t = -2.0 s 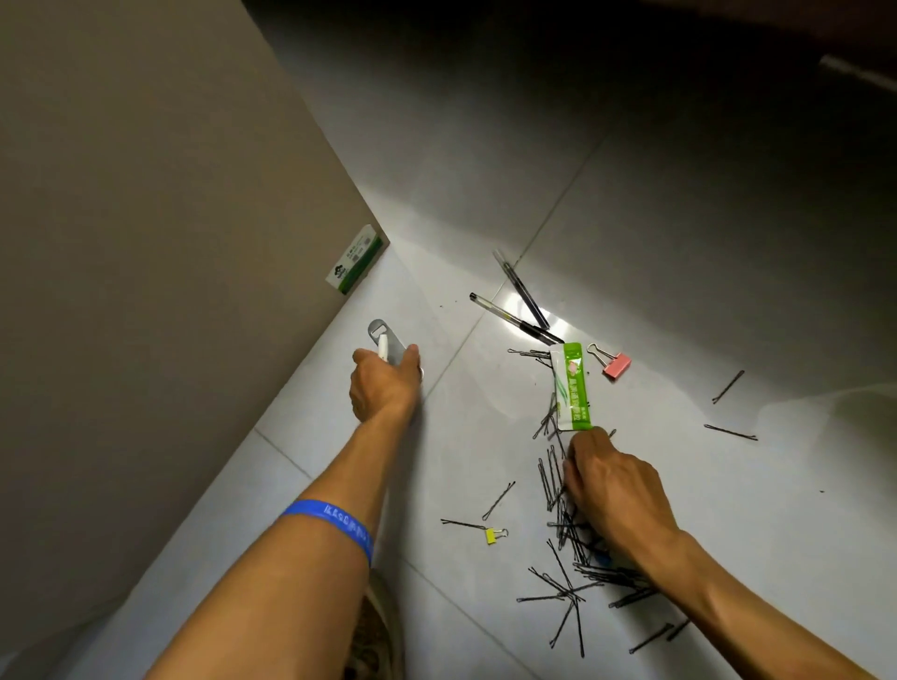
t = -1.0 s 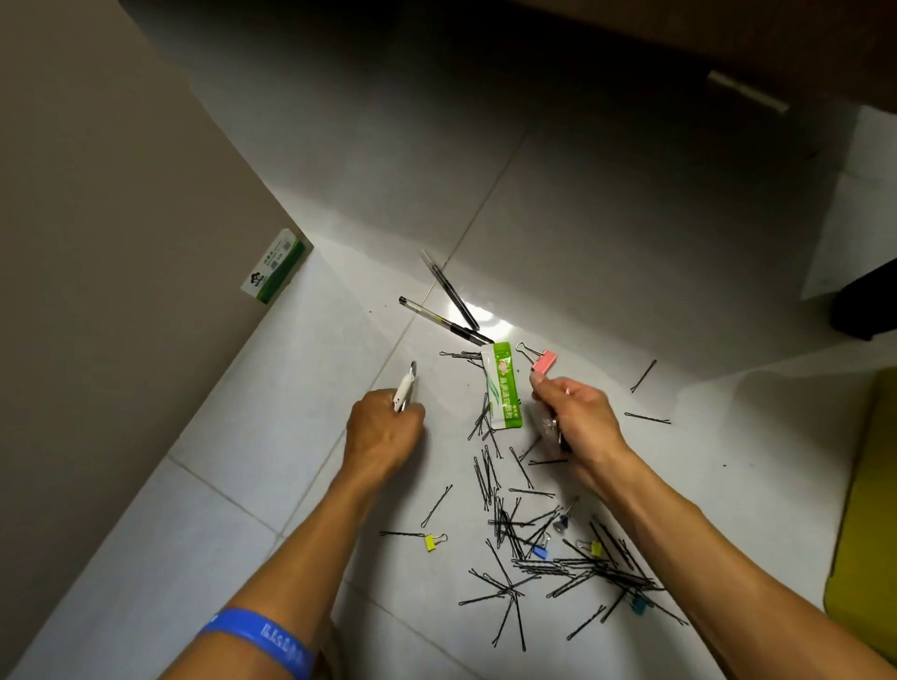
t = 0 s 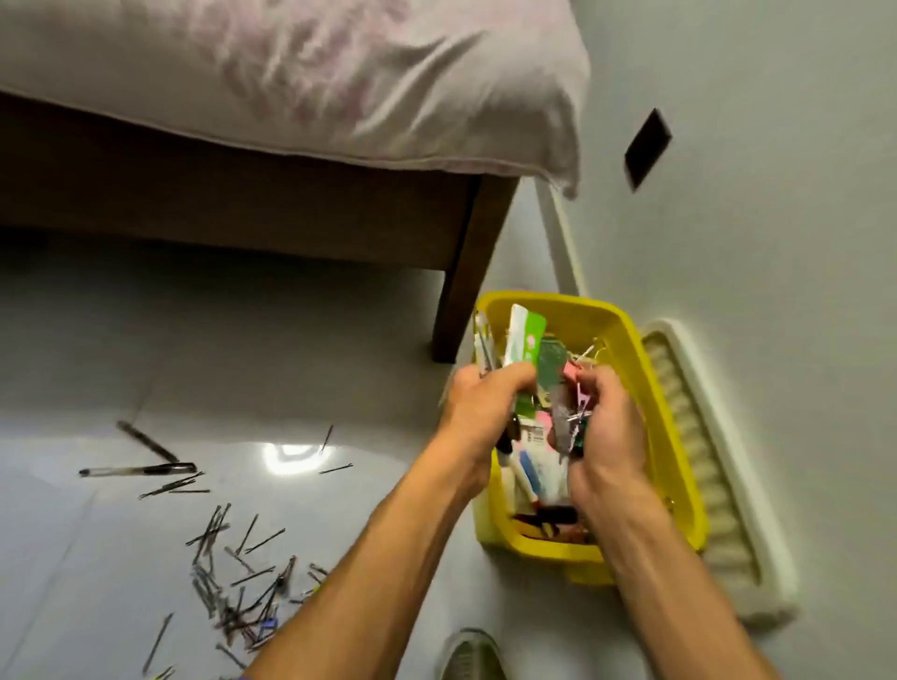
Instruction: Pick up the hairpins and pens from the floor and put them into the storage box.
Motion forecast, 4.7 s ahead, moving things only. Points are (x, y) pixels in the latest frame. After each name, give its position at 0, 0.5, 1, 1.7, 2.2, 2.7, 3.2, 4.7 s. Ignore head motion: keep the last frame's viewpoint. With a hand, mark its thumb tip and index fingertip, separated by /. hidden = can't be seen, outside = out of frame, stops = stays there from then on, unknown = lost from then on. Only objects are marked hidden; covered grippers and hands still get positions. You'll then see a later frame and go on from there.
black pen with clear barrel: (139, 470) (139, 470) (139, 470) (172, 451) (248, 585) (201, 578) (279, 598) (194, 661)
dark pen: (149, 443) (149, 443) (149, 443) (175, 458) (251, 592) (207, 586) (281, 604) (197, 668)
small dark binder clip: (291, 589) (291, 589) (291, 589) (291, 589) (291, 589) (309, 576) hidden (296, 578)
left hand: (541, 387)/(538, 388) (421, 495)/(412, 467) (169, 501)/(176, 473) (169, 471)/(158, 477) (266, 592)/(249, 601) (225, 605)/(226, 600) (282, 615)/(269, 627) (202, 666)/(187, 677)
right hand: (571, 371)/(557, 373) (516, 430)/(486, 429) (236, 509)/(222, 519) (310, 528)/(297, 532) (313, 598)/(316, 589) (329, 589)/(311, 575) (369, 615)/(375, 595) (304, 572)/(305, 582)

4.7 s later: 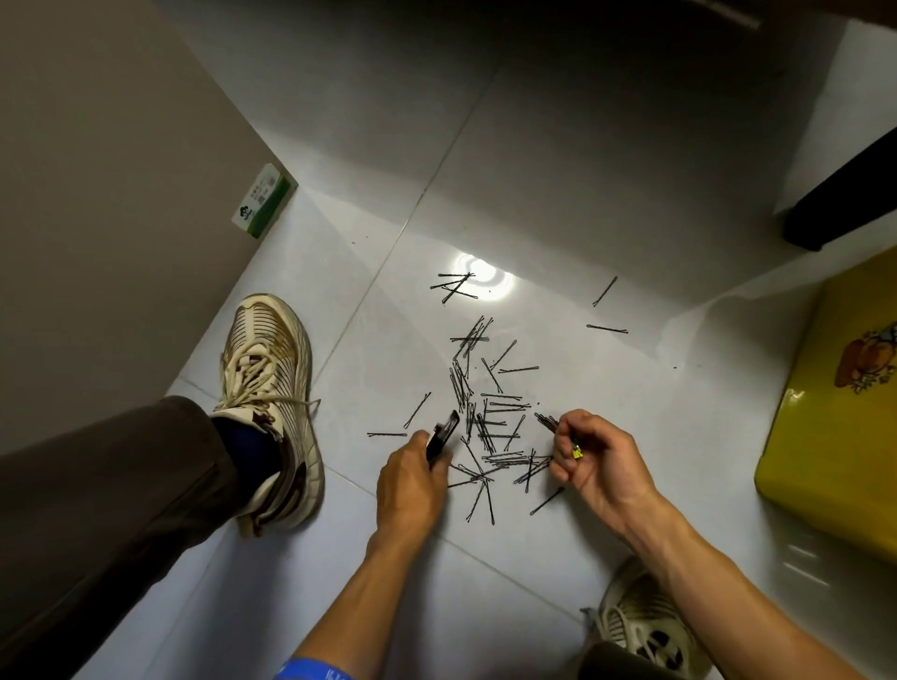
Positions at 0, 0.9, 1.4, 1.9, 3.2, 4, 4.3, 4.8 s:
black pen with clear barrel: (440, 439) (652, 355) outside hidden hidden hidden hidden hidden
dark pen: (437, 443) (679, 366) hidden hidden hidden hidden hidden hidden
small yellow binder clip: (576, 451) (739, 400) hidden hidden hidden hidden hidden hidden
large bunch of black hairpins: (488, 418) (488, 418) (488, 418) (488, 418) (487, 425) (512, 421) (512, 417) (521, 407)
left hand: (445, 446)/(433, 447) (730, 382)/(743, 363) outside (478, 305)/(475, 272) (406, 447)/(384, 419) (451, 449)/(438, 425) (486, 468)/(480, 447) (524, 454)/(477, 382)
right hand: (564, 423)/(562, 433) (888, 387)/(881, 379) outside (621, 330)/(612, 283) (562, 443)/(567, 408) (575, 470)/(567, 470) (542, 482)/(535, 463) (547, 426)/(558, 368)

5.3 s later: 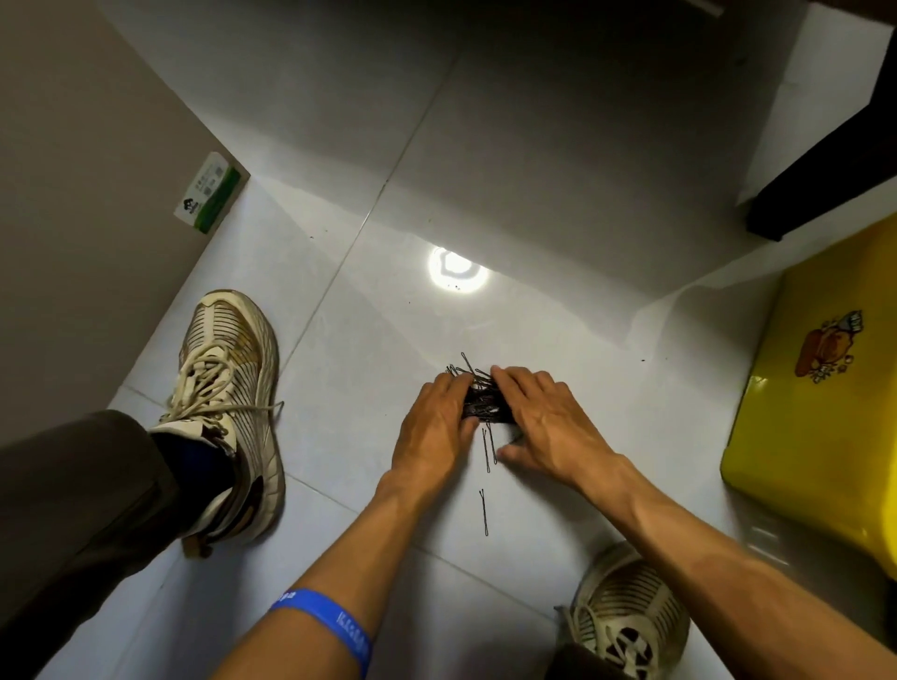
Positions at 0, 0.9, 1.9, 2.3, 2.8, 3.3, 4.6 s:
large bunch of black hairpins: (485, 400) (507, 386) (439, 426) (409, 434) (407, 428) (445, 411) (401, 450)
left hand: (474, 416)/(471, 376) (441, 369)/(452, 365) (440, 384)/(458, 392) (408, 394)/(426, 399) (413, 392)/(422, 395) (438, 375)/(464, 379) (402, 414)/(411, 417)
right hand: (497, 442)/(495, 365) (499, 385)/(495, 388) (540, 415)/(547, 419) (446, 409)/(485, 367) (490, 398)/(474, 393) (459, 400)/(451, 404) (485, 436)/(485, 417)

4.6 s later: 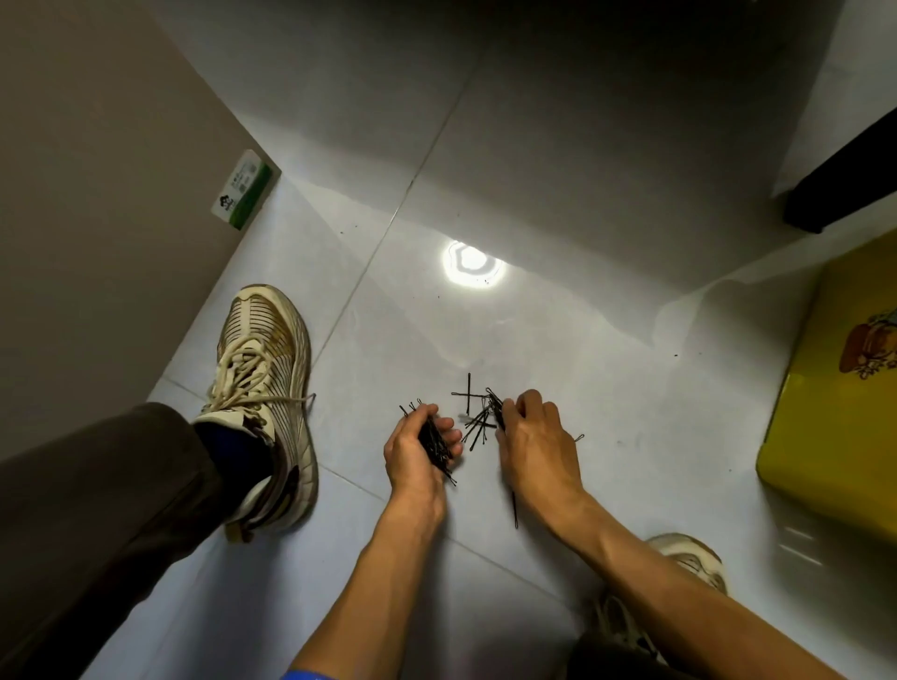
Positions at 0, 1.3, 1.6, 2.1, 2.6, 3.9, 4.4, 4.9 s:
large bunch of black hairpins: (433, 443) (452, 439) (439, 440) (393, 444) (420, 459) (429, 465) (434, 465) (444, 443)
left hand: (432, 408)/(441, 411) (457, 408)/(460, 408) (443, 418)/(448, 412) (399, 420)/(403, 413) (427, 434)/(431, 428) (436, 438)/(441, 432) (439, 435)/(442, 429) (427, 409)/(455, 408)
right hand: (514, 431)/(513, 412) (578, 462)/(578, 447) (518, 421)/(521, 419) (477, 409)/(471, 403) (522, 480)/(516, 479) (496, 433)/(505, 404) (524, 430)/(511, 430) (457, 433)/(448, 430)

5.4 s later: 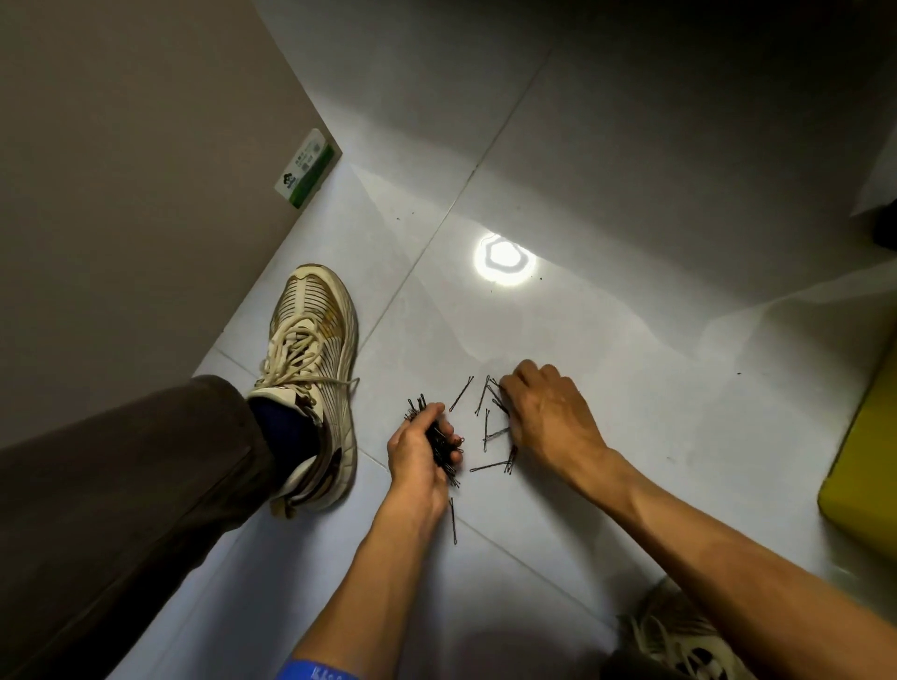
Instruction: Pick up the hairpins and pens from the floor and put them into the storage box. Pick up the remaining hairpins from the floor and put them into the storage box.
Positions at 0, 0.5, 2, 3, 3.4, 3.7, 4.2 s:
large bunch of black hairpins: (439, 444) (424, 451) (391, 485) (458, 481) (462, 470) (468, 466) (584, 435)
small bunch of black hairpins: (491, 421) (544, 437) (533, 444) (507, 434) (516, 430) stops
left hand: (443, 409)/(445, 409) (428, 422)/(431, 420) (403, 449)/(403, 452) (467, 445)/(470, 447) (473, 436)/(473, 435) (477, 435)/(479, 433) (574, 380)/(630, 403)
right hand: (514, 399)/(507, 384) (479, 496)/(463, 482) (489, 478)/(462, 444) (527, 448)/(532, 437) (564, 451)/(549, 446) (578, 451)/(557, 442) (682, 423)/(657, 401)

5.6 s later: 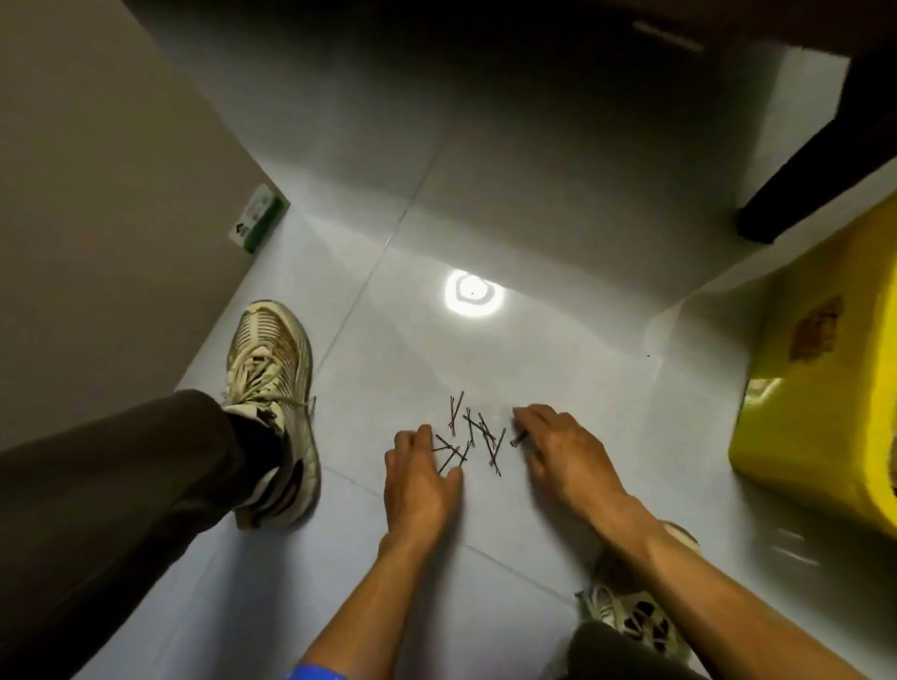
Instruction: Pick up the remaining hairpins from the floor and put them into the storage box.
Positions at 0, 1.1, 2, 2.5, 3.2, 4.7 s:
small bunch of black hairpins: (472, 435) (472, 435) (476, 437) (472, 438) (455, 463) (427, 458)
left hand: (455, 463)/(437, 431) (485, 444)/(489, 450) (449, 467)/(443, 469) (464, 469)/(466, 444) (444, 429)/(460, 430) (390, 424)/(431, 430)
right hand: (531, 443)/(517, 419) (516, 430)/(503, 440) (504, 453)/(509, 449) (512, 442)/(520, 450) (486, 427)/(476, 425) (489, 437)/(494, 443)

